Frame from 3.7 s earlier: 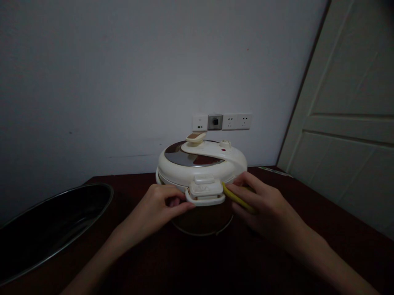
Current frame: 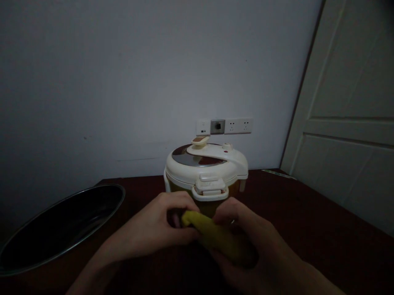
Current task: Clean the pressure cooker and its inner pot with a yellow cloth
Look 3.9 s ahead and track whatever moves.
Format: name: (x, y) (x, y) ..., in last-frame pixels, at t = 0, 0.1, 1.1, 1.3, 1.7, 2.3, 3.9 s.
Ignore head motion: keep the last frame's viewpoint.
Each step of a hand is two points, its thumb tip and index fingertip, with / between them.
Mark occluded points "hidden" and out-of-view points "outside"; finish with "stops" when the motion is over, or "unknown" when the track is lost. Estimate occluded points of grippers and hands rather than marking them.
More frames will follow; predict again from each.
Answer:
yellow and black cloth: (212, 233) (198, 229) (186, 193) (191, 214) (159, 220) (206, 253) (197, 264)
left hand: (196, 230)/(197, 221) (182, 216)/(183, 211) (180, 196)/(189, 183) (185, 210)/(191, 198) (159, 207)/(156, 206) (204, 234)/(195, 227) (164, 138)/(157, 147)
right hand: (225, 245)/(219, 224) (227, 244)/(219, 217) (252, 189)/(246, 182) (253, 189)/(247, 182) (246, 196)/(240, 191) (253, 225)/(245, 222) (244, 213)/(222, 209)

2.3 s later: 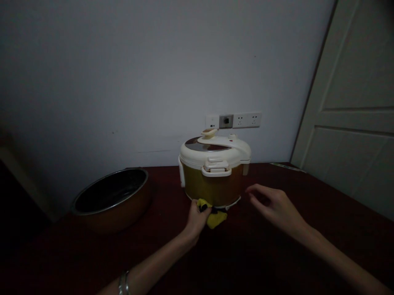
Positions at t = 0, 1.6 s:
left hand: (211, 207)/(204, 202) (179, 130)/(172, 137)
right hand: (251, 196)/(245, 195) (242, 182)/(226, 182)

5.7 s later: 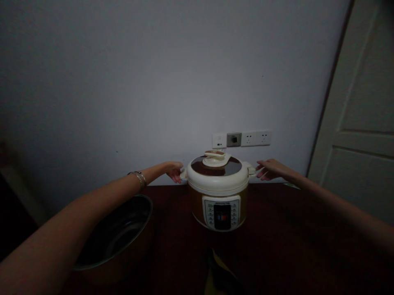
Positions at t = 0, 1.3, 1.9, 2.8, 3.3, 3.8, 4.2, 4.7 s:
yellow and black cloth: (220, 277) (247, 196) (249, 201) (223, 219) (244, 227) (250, 267) (259, 264) (259, 264)
left hand: (188, 170)/(185, 177) (173, 169)/(176, 167) (179, 171)/(185, 175) (176, 173)/(183, 175) (178, 174)/(184, 177) (180, 174)/(182, 182) (183, 173)/(183, 181) (184, 174)/(183, 180)
right hand: (256, 163)/(256, 171) (244, 209)/(250, 194) (248, 201)/(245, 194) (228, 230)/(219, 228) (248, 240)/(238, 235) (243, 258)/(234, 253) (206, 154)/(206, 150) (204, 157)/(207, 156)

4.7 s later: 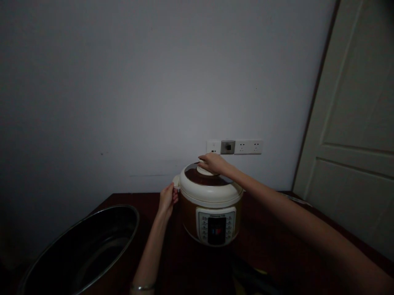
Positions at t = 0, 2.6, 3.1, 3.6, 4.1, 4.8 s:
hinged pressure cooker lid: (210, 178) (276, 147) stops
dark-lined inner pot: (83, 255) (83, 255) (83, 255) (83, 255) (83, 255) (87, 271)
left hand: (177, 182)/(175, 189) (176, 182)/(175, 188) (174, 185)/(171, 184) (145, 182)/(142, 173) (86, 189)/(90, 185) (66, 242)/(55, 252)
right hand: (199, 165)/(201, 163) (291, 154)/(280, 155) (292, 199)/(288, 206) (235, 254)/(232, 261) (160, 235)/(164, 216) (124, 249)/(123, 242)

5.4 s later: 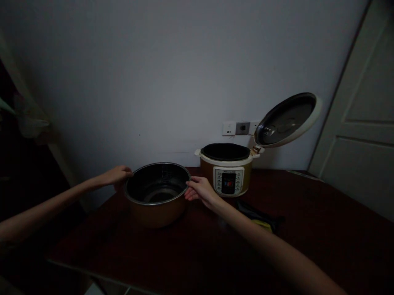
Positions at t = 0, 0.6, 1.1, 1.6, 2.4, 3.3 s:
yellow and black cloth: (260, 219) hidden hidden hidden hidden (293, 208)
dark-lined inner pot: (158, 194) (214, 226) (233, 236) (235, 238) (243, 240) (248, 229)
left hand: (134, 178)/(130, 181) (180, 198)/(174, 207) (196, 207)/(188, 215) (198, 209)/(193, 215) (202, 206)/(194, 214) (209, 205)/(203, 212)
right hand: (186, 183)/(184, 182) (251, 204)/(242, 195) (270, 214)/(258, 203) (270, 216)/(260, 206) (265, 217)/(256, 208) (298, 214)/(294, 214)

